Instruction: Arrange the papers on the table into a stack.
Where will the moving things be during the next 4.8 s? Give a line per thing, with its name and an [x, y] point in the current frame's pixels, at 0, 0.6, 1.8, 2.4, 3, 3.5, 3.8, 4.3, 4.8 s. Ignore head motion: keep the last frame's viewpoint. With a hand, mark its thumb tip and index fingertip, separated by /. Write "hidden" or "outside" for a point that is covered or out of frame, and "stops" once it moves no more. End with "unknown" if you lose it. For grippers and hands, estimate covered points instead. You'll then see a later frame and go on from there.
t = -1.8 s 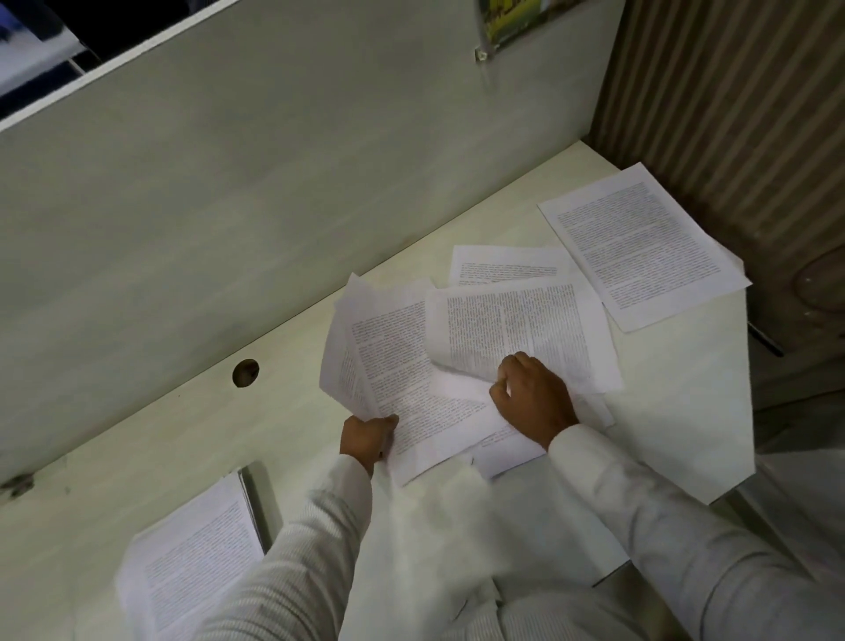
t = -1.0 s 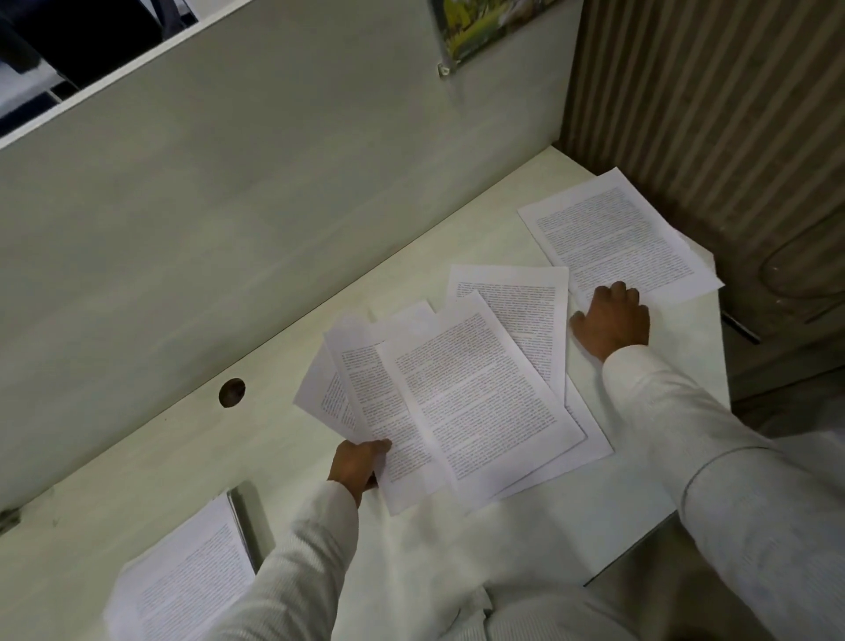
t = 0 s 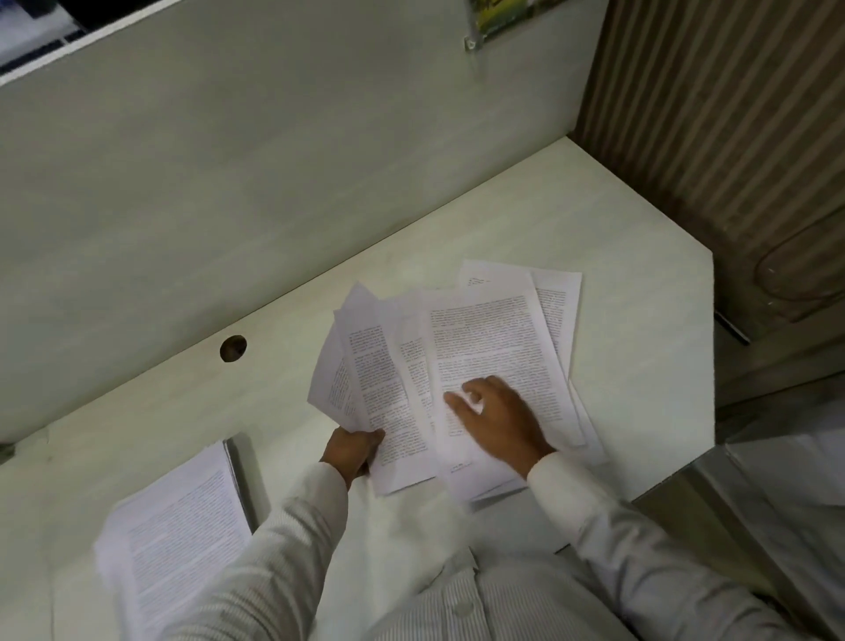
bunch of loose printed sheets: [383, 383] [454, 414] [420, 440] [424, 453] [415, 442] [430, 449] [407, 434] [365, 460] [334, 515]
printed sheet of paper: [499, 377] [478, 408] [419, 438] [473, 410] [426, 464] [427, 463] hidden hidden hidden
left hand: [382, 432]/[374, 420] [406, 451]/[401, 434] [372, 454]/[367, 450] [367, 466]/[363, 462] [348, 464]/[365, 473] [373, 441]/[375, 446] [364, 442]/[361, 436] [320, 444]/[326, 426] [272, 487]/[293, 470]
right hand: [448, 397]/[462, 389] [501, 369]/[527, 350] [480, 410]/[491, 410] [536, 368]/[523, 373] [403, 492]/[371, 484] [453, 400]/[476, 376] [435, 401]/[445, 393] [364, 388]/[373, 374] [332, 429]/[341, 415]

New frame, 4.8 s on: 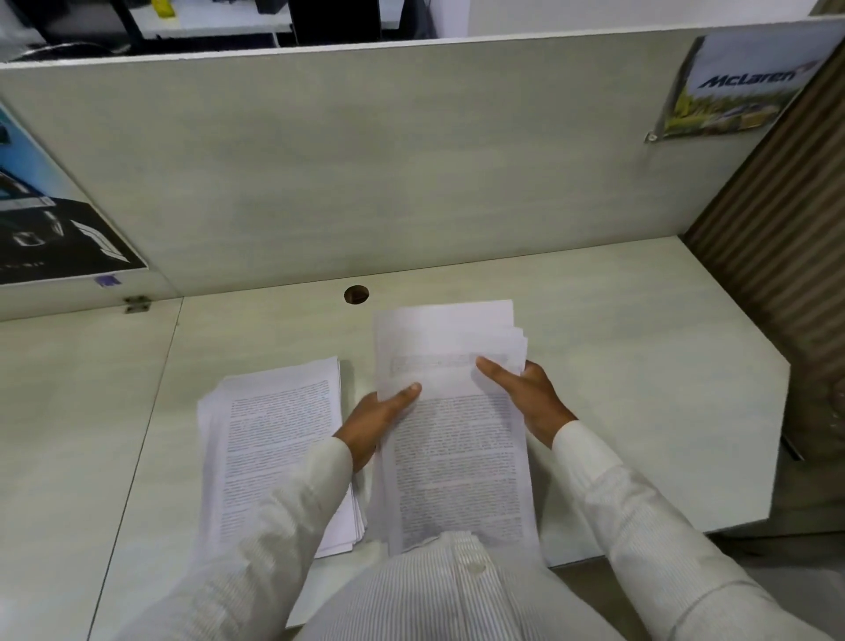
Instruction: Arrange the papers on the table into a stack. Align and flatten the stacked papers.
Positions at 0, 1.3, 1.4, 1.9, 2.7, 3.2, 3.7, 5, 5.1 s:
bunch of loose printed sheets: [453, 430] [354, 201] [363, 214] [334, 360] [270, 472] hidden hidden hidden hidden
thick stack of printed papers: [273, 456] [273, 456] [273, 456] [273, 456] [287, 472] [294, 466] [307, 433] [367, 279] [365, 279]
left hand: [421, 384]/[425, 385] [330, 224]/[320, 212] [352, 253]/[334, 235] [287, 347]/[302, 339] [214, 501]/[205, 496] [232, 474]/[216, 484] [245, 452]/[251, 435] [306, 312]/[241, 281] [309, 325]/[261, 296]
right hand: [480, 360]/[479, 357] [446, 273]/[419, 267] [425, 280]/[407, 276] [390, 343]/[378, 351] [334, 487]/[338, 479] [311, 473]/[334, 468] [330, 433]/[343, 431] [439, 312]/[401, 319] [439, 318]/[400, 324]

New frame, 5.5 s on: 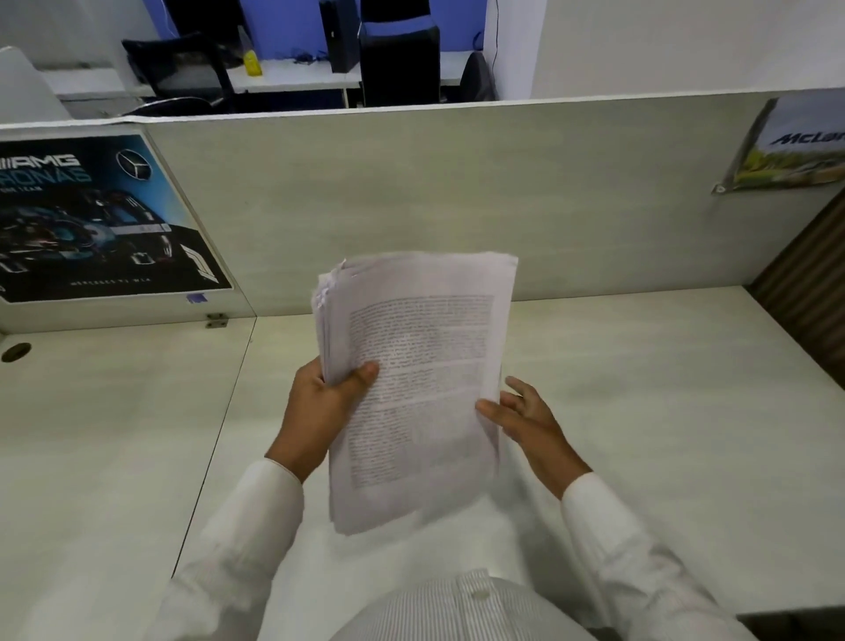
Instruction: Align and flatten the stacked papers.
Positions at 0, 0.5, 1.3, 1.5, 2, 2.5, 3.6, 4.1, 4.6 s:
thick stack of printed papers: [416, 386] [429, 384] [428, 404] [432, 409] [439, 412] [438, 408] [427, 414] [417, 413] [413, 422]
left hand: [375, 363]/[372, 354] [389, 380]/[382, 364] [380, 374]/[342, 337] [412, 380]/[388, 334] [420, 391]/[373, 313] [458, 412]/[436, 342] [407, 423]/[362, 368] [389, 401]/[354, 366] [387, 404]/[352, 373]
right hand: [473, 402]/[499, 381] [463, 385]/[470, 370] [461, 402]/[478, 369] [462, 403]/[475, 373] [466, 403]/[475, 373] [462, 400]/[471, 373] [459, 411]/[475, 377] [456, 409]/[475, 371] [452, 417]/[473, 378]

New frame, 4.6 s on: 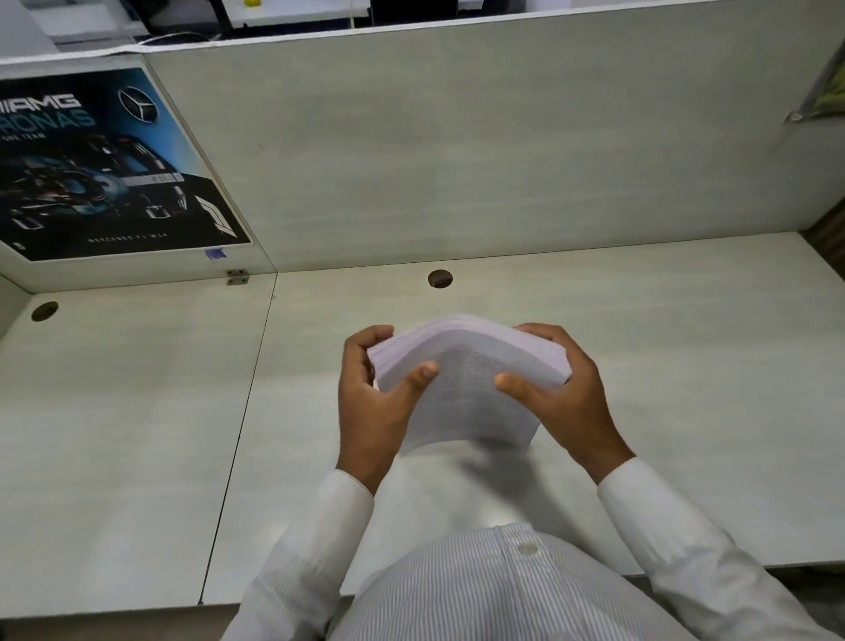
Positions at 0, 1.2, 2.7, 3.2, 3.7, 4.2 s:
thick stack of printed papers: [467, 381] [472, 389] [472, 392] [484, 395] [460, 378] [480, 377]
left hand: [432, 362]/[390, 329] [432, 387]/[411, 364] [425, 369]/[433, 354] [493, 392]/[481, 305] [446, 339]/[428, 340] [419, 376]/[416, 371]
right hand: [498, 375]/[519, 333] [501, 379]/[522, 347] [498, 411]/[509, 391] [502, 411]/[507, 396] [529, 399]/[552, 401] [544, 373]/[548, 367]

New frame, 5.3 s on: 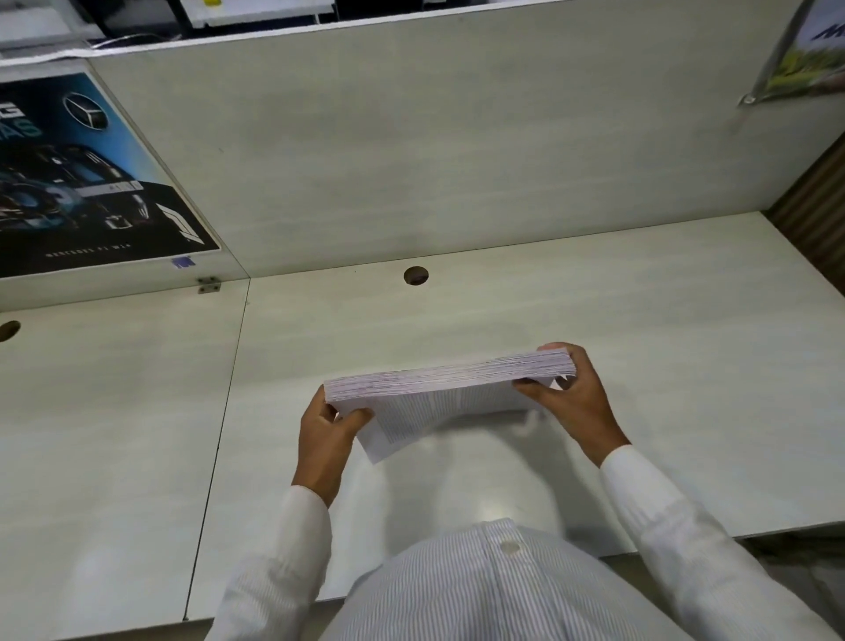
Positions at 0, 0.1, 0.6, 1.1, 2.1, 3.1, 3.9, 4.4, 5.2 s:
thick stack of printed papers: [449, 397] [449, 397] [450, 401] [451, 391] [456, 367] [453, 350] [453, 350] [460, 367] [449, 380]
left hand: [370, 410]/[361, 384] [367, 417]/[364, 389] [359, 403]/[369, 389] [440, 364]/[439, 363] [417, 365]/[389, 339] [414, 339]/[392, 320] [398, 361]/[393, 320] [445, 342]/[430, 311] [403, 327]/[393, 338]
right hand: [513, 386]/[537, 353] [511, 396]/[533, 358] [517, 383]/[524, 369] [513, 370]/[527, 347] [482, 362]/[510, 325] [477, 347]/[502, 317] [478, 351]/[500, 318] [486, 359]/[494, 335] [515, 392]/[505, 387]

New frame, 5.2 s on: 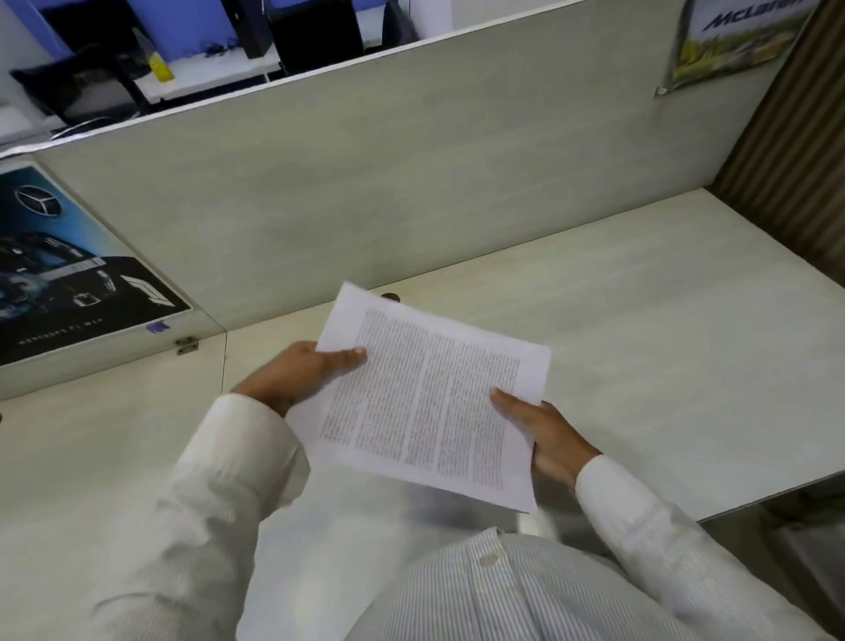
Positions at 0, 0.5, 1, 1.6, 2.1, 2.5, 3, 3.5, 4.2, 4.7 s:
thick stack of printed papers: [422, 399] [420, 380] [418, 393] [433, 405] [424, 403] [439, 374] [422, 388] [415, 410] [409, 409] [412, 401]
left hand: [366, 355]/[359, 367] [357, 396]/[351, 383] [355, 398]/[340, 388] [361, 400]/[359, 399] [441, 377]/[430, 373] [406, 352]/[401, 355] [381, 382]/[370, 369] [378, 407]/[369, 395] [362, 375]/[335, 356] [364, 386]/[350, 366]
right hand: [489, 400]/[481, 397] [487, 367]/[495, 360] [472, 379]/[482, 365] [480, 393]/[488, 375] [490, 385]/[502, 366] [467, 375]/[464, 361] [450, 379]/[457, 358] [439, 406]/[450, 387] [442, 377]/[464, 353] [438, 377]/[458, 348]

